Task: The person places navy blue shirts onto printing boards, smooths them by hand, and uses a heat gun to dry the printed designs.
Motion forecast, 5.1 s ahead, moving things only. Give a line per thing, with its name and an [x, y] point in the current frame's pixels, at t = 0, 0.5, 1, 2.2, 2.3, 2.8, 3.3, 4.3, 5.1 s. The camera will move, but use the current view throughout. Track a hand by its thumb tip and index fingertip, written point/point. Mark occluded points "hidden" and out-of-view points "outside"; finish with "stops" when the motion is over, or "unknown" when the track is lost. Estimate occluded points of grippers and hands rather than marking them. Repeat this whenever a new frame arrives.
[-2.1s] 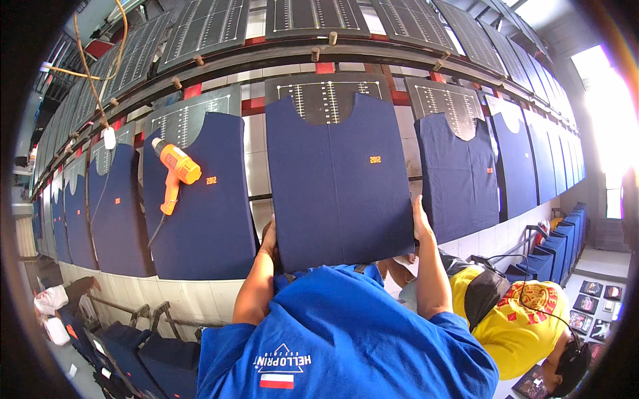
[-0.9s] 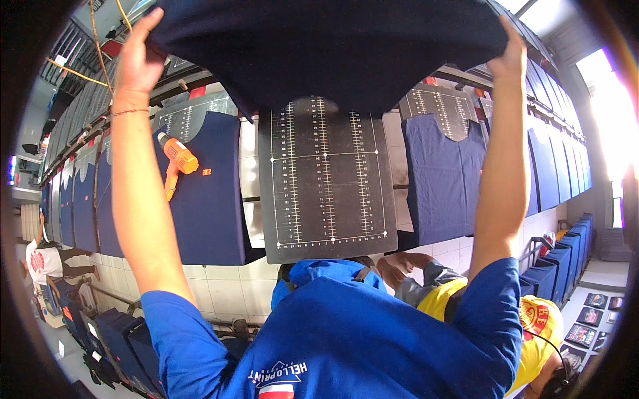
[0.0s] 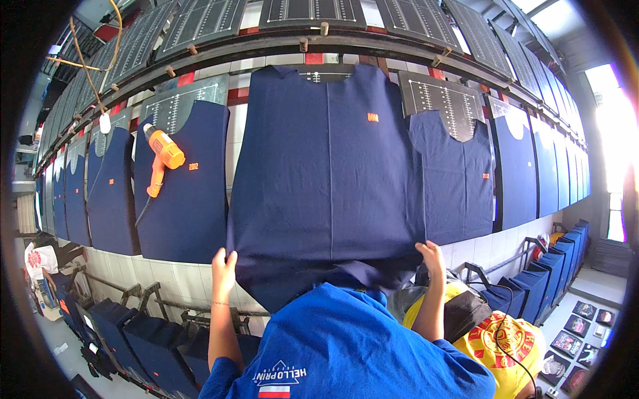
navy shirt with orange 2012 print: [327, 175] [321, 192] [319, 187] [322, 171] [322, 171] [322, 171] [319, 175] [320, 188] [315, 181]
left hand: [235, 252]/[229, 259] [252, 283]/[249, 290] [253, 192]/[252, 180] [277, 90]/[270, 90] [277, 90]/[270, 90] [276, 88]/[270, 88] [264, 109]/[256, 94] [245, 229]/[257, 231] [245, 230]/[259, 231]
right hand: [419, 244]/[420, 246] [401, 272]/[404, 279] [387, 189]/[386, 181] [370, 88]/[372, 86] [370, 87]/[372, 86] [369, 86]/[371, 84] [372, 110]/[388, 95] [400, 240]/[390, 241] [310, 163]/[313, 132]

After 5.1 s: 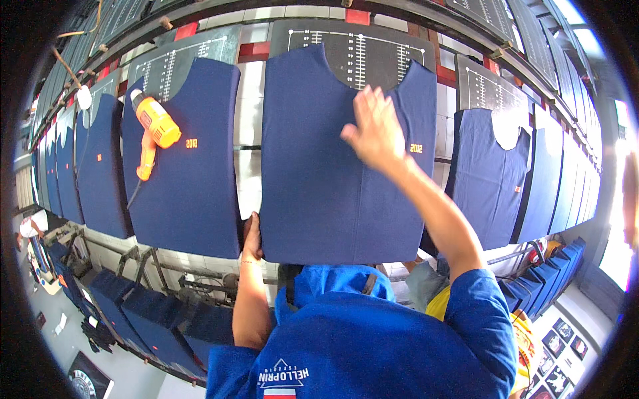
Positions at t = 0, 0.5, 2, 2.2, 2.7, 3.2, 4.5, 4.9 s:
navy shirt with orange 2012 print: [344, 170] [345, 170] [357, 164] stops
left hand: [253, 214]/[269, 213] [261, 264]/[250, 253] [431, 247]/[438, 222] [448, 173]/[438, 162] [430, 129]/[430, 132] [439, 139]/[425, 136] [472, 127]/[477, 111] [473, 122]/[470, 117]
right hand: [341, 148]/[350, 110] [265, 151]/[264, 113] [494, 221]/[499, 218] [516, 209]/[513, 208] [524, 168]/[515, 170] [518, 178]/[508, 174] [524, 151]/[530, 140] [524, 146]/[524, 144]

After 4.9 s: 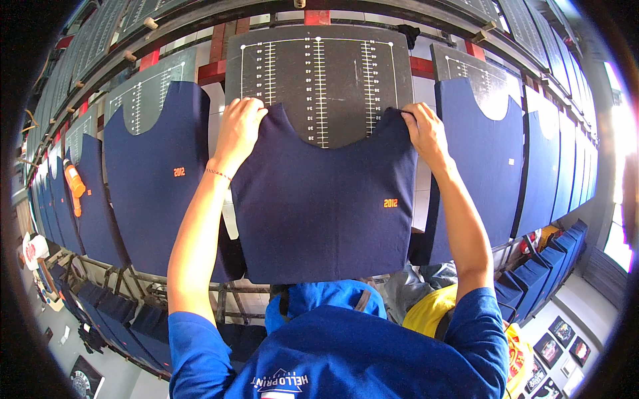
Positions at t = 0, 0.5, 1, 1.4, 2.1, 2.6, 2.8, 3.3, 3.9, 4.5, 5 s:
navy shirt with orange 2012 print: [326, 207] [321, 184] [322, 176] [323, 180] [321, 184] [321, 181] [321, 181] [320, 184] [311, 180] [323, 180] [322, 185]
left hand: [266, 110]/[260, 105] [257, 70]/[250, 68] [261, 62]/[252, 62] [259, 62]/[251, 55] [235, 228]/[255, 227] [233, 229]/[249, 226] [235, 228]/[251, 225] [224, 162]/[244, 161] [220, 92]/[212, 86] [352, 172]/[343, 133] [350, 168]/[336, 136]
right hand: [404, 113]/[407, 111] [402, 70]/[405, 68] [397, 62]/[401, 60] [390, 69]/[398, 56] [408, 238]/[389, 237] [411, 239]/[398, 235] [410, 234]/[402, 229] [329, 145]/[337, 108] [245, 92]/[247, 53] [376, 86]/[383, 51] [359, 273]/[359, 240]

